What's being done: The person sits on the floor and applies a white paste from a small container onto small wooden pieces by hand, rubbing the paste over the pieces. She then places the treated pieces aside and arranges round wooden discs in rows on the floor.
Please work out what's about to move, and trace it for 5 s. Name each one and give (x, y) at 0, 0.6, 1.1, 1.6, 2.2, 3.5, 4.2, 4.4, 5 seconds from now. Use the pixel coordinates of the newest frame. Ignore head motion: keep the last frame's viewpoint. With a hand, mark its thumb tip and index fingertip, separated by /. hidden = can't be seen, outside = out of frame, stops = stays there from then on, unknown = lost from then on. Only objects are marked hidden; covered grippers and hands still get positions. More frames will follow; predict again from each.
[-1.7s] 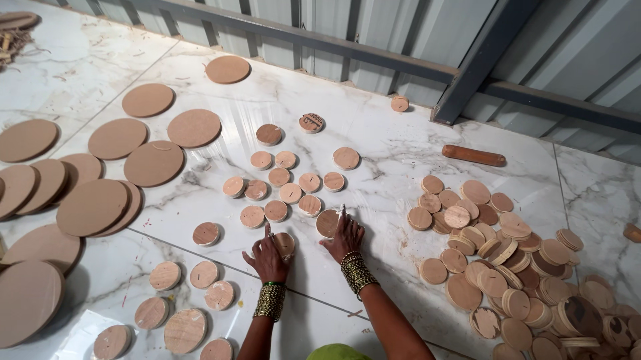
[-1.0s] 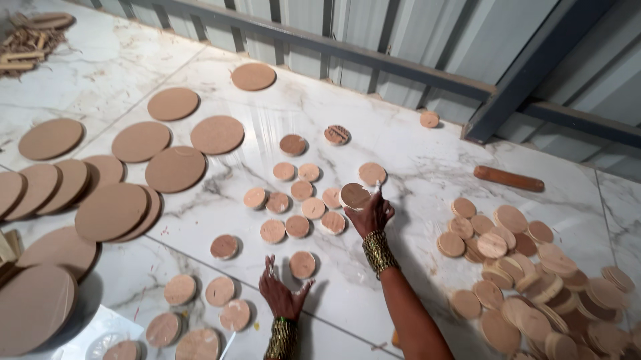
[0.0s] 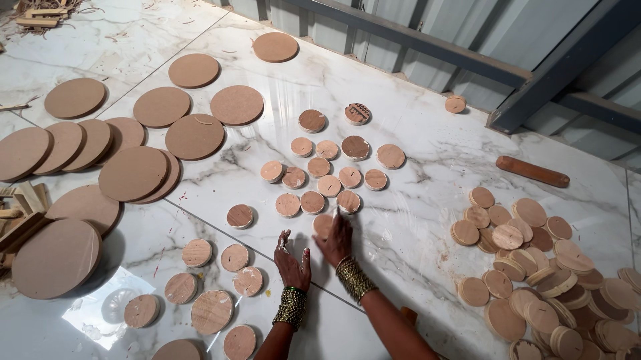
small reddish-brown wooden disc: (240, 216) (240, 216) (240, 212) (242, 211) (262, 192) stops
small light wooden disc: (235, 257) (235, 257) (235, 257) (235, 257) (235, 257) (306, 233) stops
left hand: (308, 244)/(283, 225) (296, 218)/(253, 212) (251, 186)/(208, 193) (253, 209)/(232, 183) (270, 211)/(244, 165) (295, 226)/(293, 200) (282, 174)/(282, 140) (281, 159)/(278, 135) (235, 220)/(194, 179)
right hand: (309, 231)/(336, 196) (342, 249)/(377, 224) (341, 251)/(373, 224) (341, 251)/(372, 224) (340, 250)/(370, 224) (363, 276)/(390, 241) (355, 266)/(374, 247) stops

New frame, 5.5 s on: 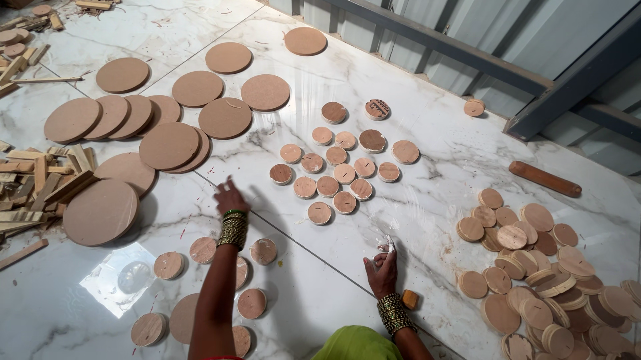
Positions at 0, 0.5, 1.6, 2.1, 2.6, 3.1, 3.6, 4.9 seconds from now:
small paste-smeared wooden disc: (263, 251) (263, 251) (268, 245) (281, 196) (260, 189) stops
medium brown fibreboard disc: (187, 318) (187, 318) (187, 318) (187, 318) (187, 318) (187, 318) (187, 318) (208, 306)
left hand: (247, 203)/(229, 166) (288, 206)/(265, 164) (272, 242)/(260, 205) (262, 173)/(246, 142) (192, 247)/(257, 188) outside/(146, 314) (226, 358)/(189, 327) (234, 313)/(190, 272)
right hand: (361, 253)/(385, 232) (360, 251)/(384, 230) (390, 286)/(414, 265) (394, 285)/(417, 265) (443, 282)/(473, 260) (507, 337)/(541, 321) (504, 343)/(525, 323) (255, 304)/(254, 263)

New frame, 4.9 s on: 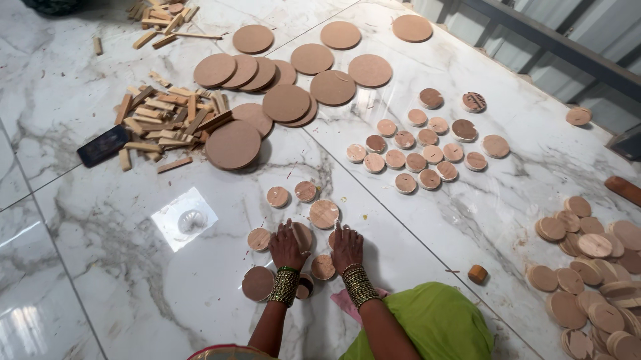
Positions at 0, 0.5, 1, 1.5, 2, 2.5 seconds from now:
small pinkish wooden disc: (337, 240) (359, 223) (381, 211) (386, 214) stops
medium brown fibreboard disc: (297, 238) (295, 239) (294, 238) (303, 231) (415, 223) (277, 230)
left hand: (315, 250)/(289, 208) (313, 252)/(289, 209) (310, 251)/(285, 207) (322, 237)/(305, 200) (404, 241)/(402, 188) (292, 239)/(259, 204)
right hand: (330, 249)/(337, 215) (351, 225)/(372, 195) (367, 217)/(395, 185) (383, 194)/(432, 182) (454, 225)/(506, 220) (478, 234)/(533, 229)

